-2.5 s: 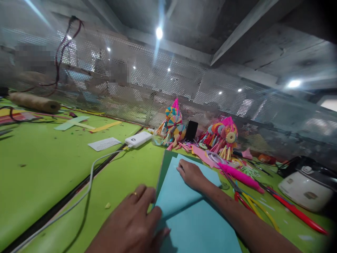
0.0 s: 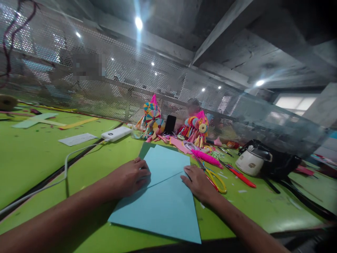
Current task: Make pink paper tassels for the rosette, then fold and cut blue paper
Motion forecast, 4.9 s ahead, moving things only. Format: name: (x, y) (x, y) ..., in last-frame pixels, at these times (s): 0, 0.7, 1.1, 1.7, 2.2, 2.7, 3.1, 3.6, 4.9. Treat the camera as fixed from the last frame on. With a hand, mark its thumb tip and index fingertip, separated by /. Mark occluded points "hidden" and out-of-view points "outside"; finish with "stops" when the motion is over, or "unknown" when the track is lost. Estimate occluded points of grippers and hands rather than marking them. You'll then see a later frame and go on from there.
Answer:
light blue paper sheet: (164, 165) (163, 166) (162, 167) (162, 166) (163, 166) (164, 166) (163, 165) (163, 165) (153, 140)
left hand: (145, 179)/(147, 181) (147, 181)/(148, 181) (147, 180)/(150, 179) (147, 181)/(150, 178) (148, 191)/(147, 181) (149, 192)/(150, 178) (146, 188)/(149, 176) (134, 165)/(138, 169) (141, 135)/(142, 135)
right hand: (183, 177)/(182, 171) (147, 204)/(143, 193) (114, 230)/(122, 204) (135, 216)/(137, 196) (167, 186)/(169, 183) (193, 169)/(188, 160) (191, 161)/(185, 158) (187, 178)/(178, 176) (195, 141)/(190, 132)

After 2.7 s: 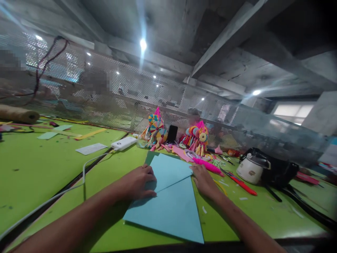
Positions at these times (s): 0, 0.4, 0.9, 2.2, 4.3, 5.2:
light blue paper sheet: (168, 173) (168, 172) (167, 172) (159, 149) (169, 182) (169, 182)
left hand: (156, 196)/(156, 184) (154, 193)/(155, 182) (142, 171)/(145, 176) (150, 145)/(150, 144) (149, 183)/(137, 188) (148, 183)/(141, 182)
right hand: (195, 176)/(190, 168) (193, 168)/(188, 166) (190, 184)/(182, 182) (196, 149)/(191, 141) (189, 190)/(200, 202) (187, 191)/(198, 198)

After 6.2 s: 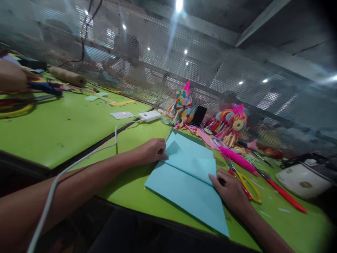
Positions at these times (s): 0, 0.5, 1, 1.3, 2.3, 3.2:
light blue paper sheet: (191, 160) (188, 158) (188, 158) (188, 157) (187, 168) (188, 167)
left hand: (167, 158)/(160, 156) (167, 155)/(160, 155) (167, 155)/(160, 155) (167, 155)/(160, 155) (169, 159)/(179, 160) (161, 172)/(178, 169)
right hand: (210, 175)/(220, 186) (210, 176)/(218, 184) (210, 177)/(218, 184) (210, 178)/(218, 183) (206, 179)/(187, 174) (203, 178)/(180, 169)

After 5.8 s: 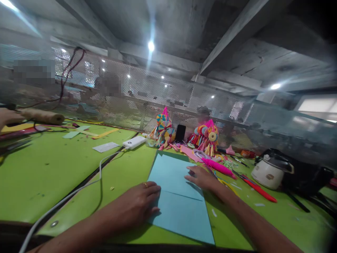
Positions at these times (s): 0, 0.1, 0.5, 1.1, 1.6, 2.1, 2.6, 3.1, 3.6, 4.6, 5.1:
right hand: (187, 178)/(187, 171) (184, 178)/(185, 172) (177, 180)/(182, 177) (164, 173)/(169, 177) (163, 174)/(168, 177) (163, 174)/(167, 177) (163, 174)/(167, 175) (163, 174)/(166, 175) (163, 174)/(166, 175) (163, 175)/(164, 172) (164, 173)/(167, 171)

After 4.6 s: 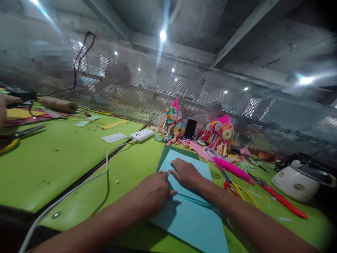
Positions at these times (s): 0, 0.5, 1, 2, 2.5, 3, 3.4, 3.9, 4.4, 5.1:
light blue paper sheet: (185, 179) (188, 177) (190, 178) (189, 176) (190, 177) (191, 177) (192, 178) (192, 181) stops
left hand: (174, 193)/(167, 187) (164, 180)/(168, 178) stops
right hand: (170, 171)/(172, 168) (172, 169)/(175, 167) (168, 220)/(173, 187) (223, 217)/(223, 199) (222, 220)/(215, 208) (223, 215)/(215, 199) (214, 196)/(212, 183) (222, 205)/(216, 192) (219, 204)/(219, 180) (221, 210)/(222, 182)

